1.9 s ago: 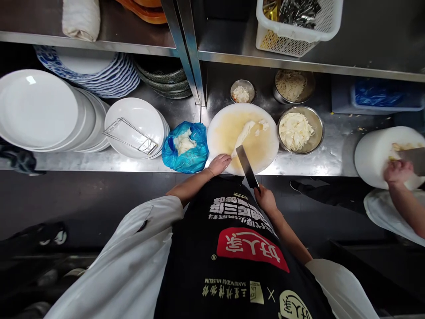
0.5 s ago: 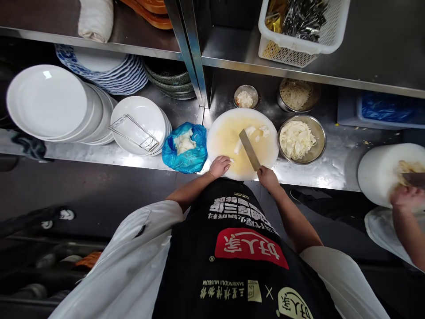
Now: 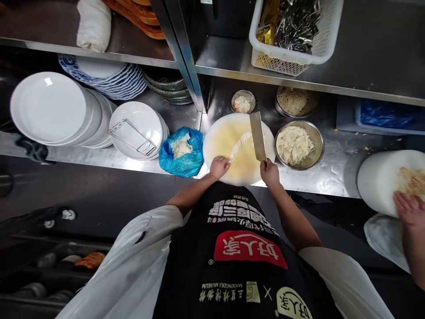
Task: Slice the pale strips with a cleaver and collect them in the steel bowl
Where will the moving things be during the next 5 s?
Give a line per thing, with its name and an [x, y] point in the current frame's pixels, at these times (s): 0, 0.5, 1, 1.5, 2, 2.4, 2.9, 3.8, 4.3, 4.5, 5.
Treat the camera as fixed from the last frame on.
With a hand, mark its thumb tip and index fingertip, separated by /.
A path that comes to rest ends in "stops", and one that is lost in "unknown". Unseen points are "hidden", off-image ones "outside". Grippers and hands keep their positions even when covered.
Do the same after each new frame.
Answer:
steel cleaver: [258, 138] [262, 170] [248, 162] [296, 152] [306, 157] [266, 165] [244, 163] [255, 157] [254, 158] [253, 158] [246, 163]
long pale strip: [240, 144] [238, 145] [235, 155] [300, 139] hidden hidden hidden hidden hidden hidden hidden
small pale piece: [262, 136] [262, 136] [262, 136] [262, 136] [260, 134] [240, 152] [229, 157] [231, 157] [233, 154] [230, 158] [231, 158]
left hand: [230, 164]/[228, 165] [253, 134]/[253, 128] [236, 158]/[236, 150] [294, 142]/[297, 134] [262, 136]/[262, 131] [237, 150]/[240, 150] [228, 162]/[230, 162] [229, 160]/[229, 161] [230, 153]/[231, 153] [225, 157]/[227, 157] [226, 163]/[229, 162]
right hand: [263, 163]/[262, 163] [269, 190]/[271, 197] [255, 180]/[257, 185] [288, 170]/[286, 174] [303, 179]/[300, 181] [276, 186]/[274, 189] [257, 178]/[258, 182] [262, 172]/[263, 177] [261, 173]/[262, 177] [261, 175]/[261, 179] [255, 177]/[256, 184]

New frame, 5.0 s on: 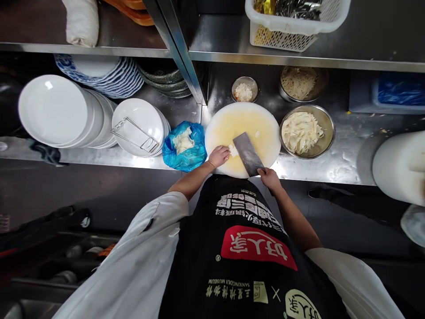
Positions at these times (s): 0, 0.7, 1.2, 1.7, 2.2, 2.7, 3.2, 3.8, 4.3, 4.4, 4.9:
steel cleaver: [249, 155] [251, 155] [257, 155] [252, 155] [249, 162] [254, 160] [249, 162] [256, 158] [261, 155] [262, 153] [253, 166]
right hand: [259, 169]/[260, 176] [261, 171]/[263, 178] [265, 171]/[266, 176] [262, 174]/[263, 179] [259, 178]/[260, 183] [264, 176]/[266, 181] [260, 178]/[262, 183] [268, 175]/[270, 180] [271, 170]/[274, 175] [272, 170]/[274, 174] [263, 188]/[264, 188]

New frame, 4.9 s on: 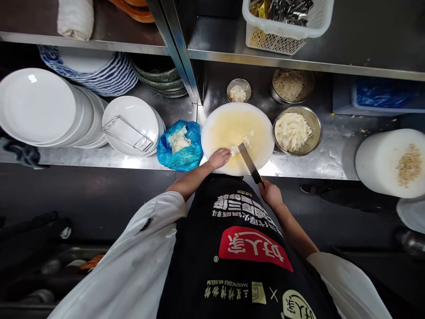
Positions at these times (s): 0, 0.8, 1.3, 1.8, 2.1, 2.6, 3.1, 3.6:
steel cleaver: [250, 163] [244, 167] [242, 163] [252, 163] [261, 161] [291, 162] [257, 156] [281, 168]
left hand: [228, 158]/[233, 156] [226, 157]/[231, 155] [226, 157]/[231, 154] [244, 156]/[241, 145] [266, 148]/[265, 135] [227, 133]/[229, 132] [191, 142]/[183, 136] [185, 142]/[179, 136]
right hand: [260, 183]/[261, 184] [256, 188]/[256, 190] [254, 184]/[254, 185] [254, 180]/[257, 187] [259, 178]/[262, 183] [291, 182]/[286, 182] [254, 179]/[254, 167] [292, 196]/[288, 184]

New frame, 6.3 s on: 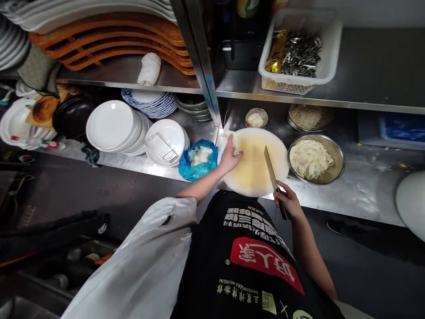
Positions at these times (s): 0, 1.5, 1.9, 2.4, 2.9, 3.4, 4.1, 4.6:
steel cleaver: [271, 170] [275, 161] [268, 151] [276, 165] [276, 166] [275, 167] [242, 161] [244, 165]
long pale strip: [232, 142] [252, 162] [254, 158] [255, 153] [253, 146] [243, 150] [243, 145] [244, 146]
left hand: [240, 151]/[232, 136] [234, 174]/[237, 174] [235, 173]/[237, 169] [246, 158]/[250, 148] [251, 158]/[255, 150] [233, 171]/[234, 171] stops
right hand: [276, 192]/[276, 181] [288, 181]/[285, 176] [279, 166]/[279, 168] [287, 185]/[286, 186] [286, 185]/[286, 186] [286, 185]/[287, 188] [251, 172]/[256, 175] [253, 173]/[259, 177]

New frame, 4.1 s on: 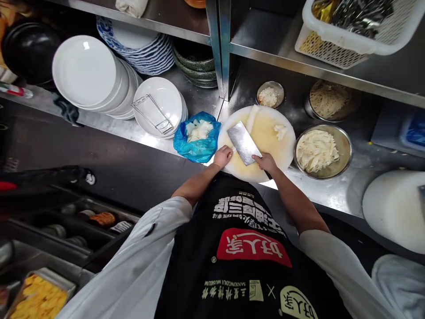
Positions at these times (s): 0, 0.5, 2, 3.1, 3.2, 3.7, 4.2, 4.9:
steel cleaver: [244, 144] [245, 148] hidden [250, 157] [252, 151] [252, 149] [265, 134] [255, 146]
long pale strip: [248, 126] [249, 127] [251, 125] [244, 135] [245, 131] [237, 148] [241, 143] [239, 148]
left hand: [232, 153]/[234, 154] [232, 154]/[233, 155] [241, 148]/[239, 148] [228, 165]/[235, 163] [229, 164]/[235, 162] [228, 163]/[231, 164] [225, 167]/[228, 169] [226, 166]/[228, 168]

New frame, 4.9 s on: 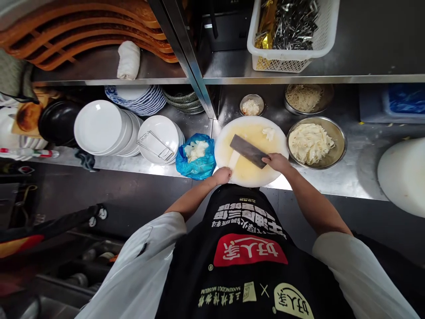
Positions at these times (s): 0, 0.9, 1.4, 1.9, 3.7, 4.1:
steel cleaver: [249, 152] [265, 147] [262, 142] [271, 151] [259, 161] [259, 155]
long pale strip: [235, 157] [239, 153] [242, 125] [253, 131] [239, 159] [242, 152]
left hand: [227, 177]/[230, 178] [228, 170]/[234, 169] [244, 111]/[241, 112] [247, 132]/[248, 132] [232, 181]/[235, 179] [234, 178]/[240, 177]
right hand: [263, 159]/[267, 161] [277, 159]/[281, 163] [273, 154]/[275, 158] [280, 168]/[280, 170] [264, 184]/[262, 181] [269, 176]/[268, 176]

